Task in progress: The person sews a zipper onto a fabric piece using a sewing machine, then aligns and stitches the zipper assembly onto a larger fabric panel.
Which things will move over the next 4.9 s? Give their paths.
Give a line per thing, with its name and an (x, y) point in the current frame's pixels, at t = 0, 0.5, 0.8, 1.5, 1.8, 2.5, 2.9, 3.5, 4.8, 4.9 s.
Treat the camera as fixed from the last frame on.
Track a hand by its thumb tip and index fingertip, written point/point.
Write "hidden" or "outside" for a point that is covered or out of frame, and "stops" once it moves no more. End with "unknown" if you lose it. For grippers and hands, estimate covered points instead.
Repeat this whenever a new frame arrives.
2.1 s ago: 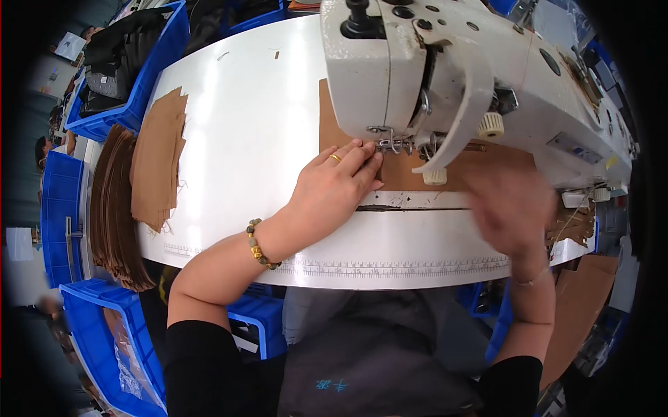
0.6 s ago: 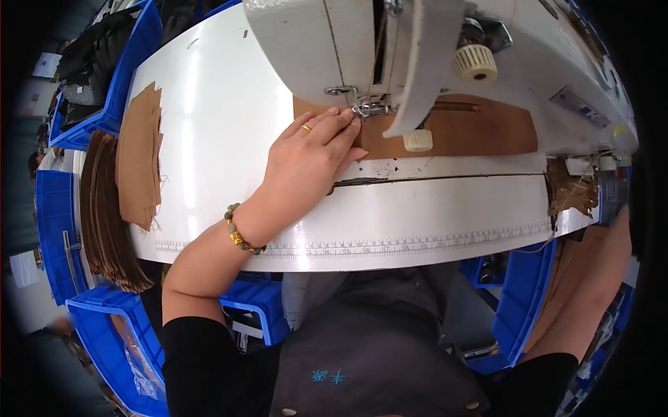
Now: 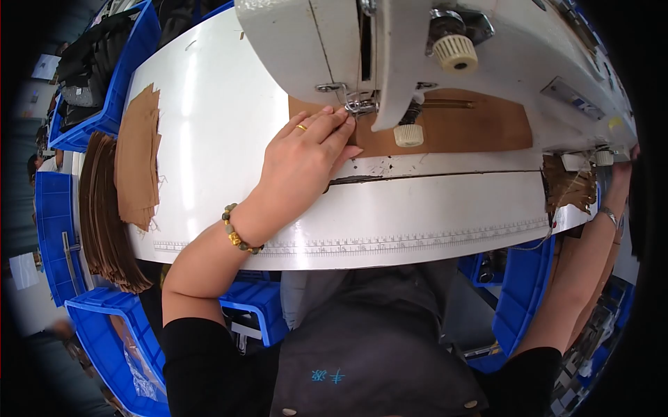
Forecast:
brown fabric panel with gold zipper: (412, 121) (421, 119) (438, 149) (392, 185) (390, 187) (390, 192) (391, 195) (389, 192) (393, 184) (393, 185)
left hand: (352, 148)/(351, 122) (416, 179)/(420, 134) (434, 194)/(423, 138) (342, 171)/(343, 133) (322, 166)/(341, 133) (323, 172)/(340, 134) (322, 172)/(340, 136) (352, 187)/(345, 140) (359, 191)/(355, 142) (359, 190)/(355, 141)

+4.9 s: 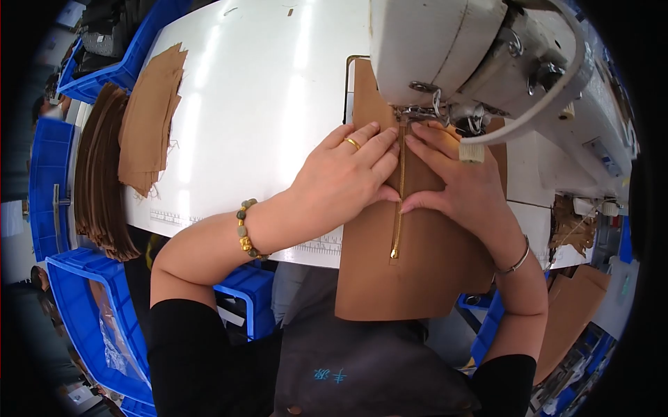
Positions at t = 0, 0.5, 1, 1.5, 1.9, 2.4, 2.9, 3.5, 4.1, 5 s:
brown fabric panel with gold zipper: (423, 195) (422, 193) (423, 192) (430, 195) (429, 198) (439, 203) (439, 204) (438, 206) (441, 205) (450, 197)
left hand: (388, 194)/(395, 144) (390, 191)/(396, 141) (388, 188)/(396, 136) (376, 167)/(387, 137) (337, 242)/(353, 201) (369, 276)/(393, 253) (373, 274)/(382, 266) (363, 268)/(375, 256) (382, 268)/(381, 256) (380, 268)/(378, 259)
right hand: (409, 209)/(414, 140) (406, 208)/(413, 135) (404, 202)/(419, 121) (370, 321)/(379, 252) (387, 299)/(379, 267) (418, 302)/(417, 270) (420, 298)/(415, 273) (420, 297)/(411, 275) (532, 225)/(530, 201) (461, 253)/(454, 231)

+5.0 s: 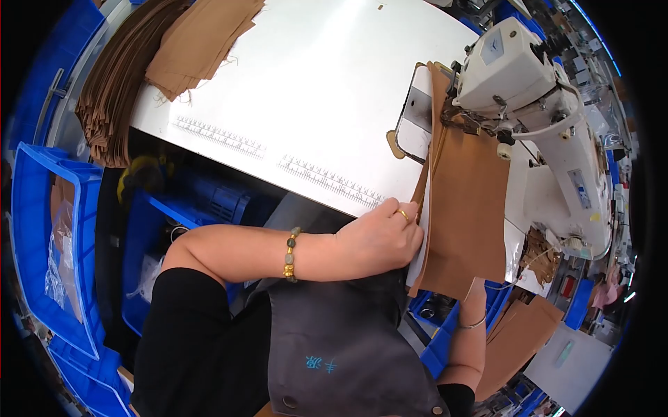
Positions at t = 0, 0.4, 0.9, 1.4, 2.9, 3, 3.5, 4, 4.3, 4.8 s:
brown fabric panel with gold zipper: (462, 193) (463, 198) (459, 197) (447, 194) (450, 177) (451, 172) (458, 154) (458, 152) (458, 152) (461, 141)
left hand: (399, 234)/(400, 224) (392, 237)/(399, 226) (386, 239)/(405, 220) (351, 224)/(373, 216) (406, 207)/(435, 154) (408, 199)/(435, 149) (421, 173)/(444, 125) (412, 191)/(428, 149) (412, 196)/(430, 160) (420, 176)/(436, 143)
right hand: (455, 245)/(450, 227) (473, 200)/(479, 178) (424, 233)/(426, 205) (393, 255)/(405, 222) (418, 225)/(435, 173) (421, 218)/(437, 166) (430, 191)/(445, 140) (430, 198)/(439, 164) (431, 197)/(438, 164) (437, 176)/(443, 146)

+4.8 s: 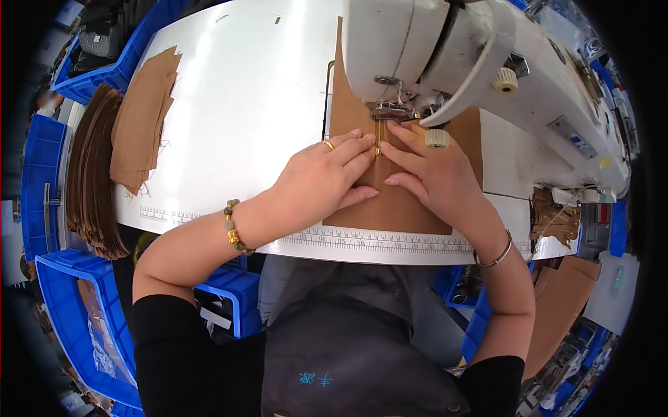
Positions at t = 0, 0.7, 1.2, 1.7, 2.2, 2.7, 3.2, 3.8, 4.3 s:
brown fabric panel with gold zipper: (403, 131) (401, 126) (399, 122) (397, 116) (399, 117) (399, 115) (399, 115) (399, 116) (420, 163)
left hand: (368, 190)/(372, 147) (370, 167)/(370, 127) (368, 189)/(372, 139) (370, 186)/(372, 133) (370, 175)/(373, 126) (372, 174)/(369, 126) (372, 175)/(369, 124) (371, 172)/(367, 125) (363, 162)/(371, 134)
right hand: (389, 182)/(384, 145) (393, 157)/(387, 128) (409, 149)/(403, 123) (386, 173)/(385, 131) (384, 162)/(385, 124) (387, 156)/(392, 124) (394, 150)/(406, 130) (396, 149)/(406, 129) (366, 206)/(378, 166)

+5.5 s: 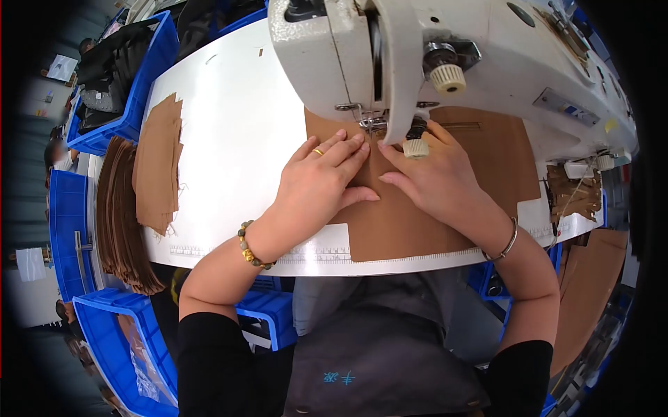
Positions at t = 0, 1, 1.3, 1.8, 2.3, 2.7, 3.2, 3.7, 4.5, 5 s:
brown fabric panel with gold zipper: (420, 169) (420, 164) (410, 166) (401, 166) (399, 166) (388, 165) stops
left hand: (371, 198)/(363, 147) (372, 196)/(359, 140) (371, 186)/(356, 141) stops
right hand: (386, 181)/(392, 156) (383, 175)/(389, 149) (386, 174)/(387, 145) stops

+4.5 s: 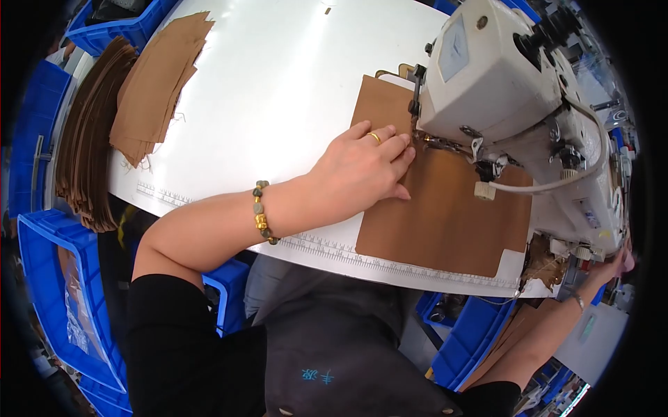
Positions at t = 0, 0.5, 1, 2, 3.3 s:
brown fabric panel with gold zipper: (440, 185) (456, 188) (473, 200) (476, 200) (529, 244)
left hand: (398, 193)/(408, 151) (398, 194)/(411, 149) (399, 191)/(411, 152) (397, 197)/(411, 153) (357, 235)/(384, 211)
right hand: (622, 249)/(620, 237) (613, 251)/(612, 241) (492, 163)/(491, 160) (487, 159)/(491, 170) (381, 250)/(418, 193)

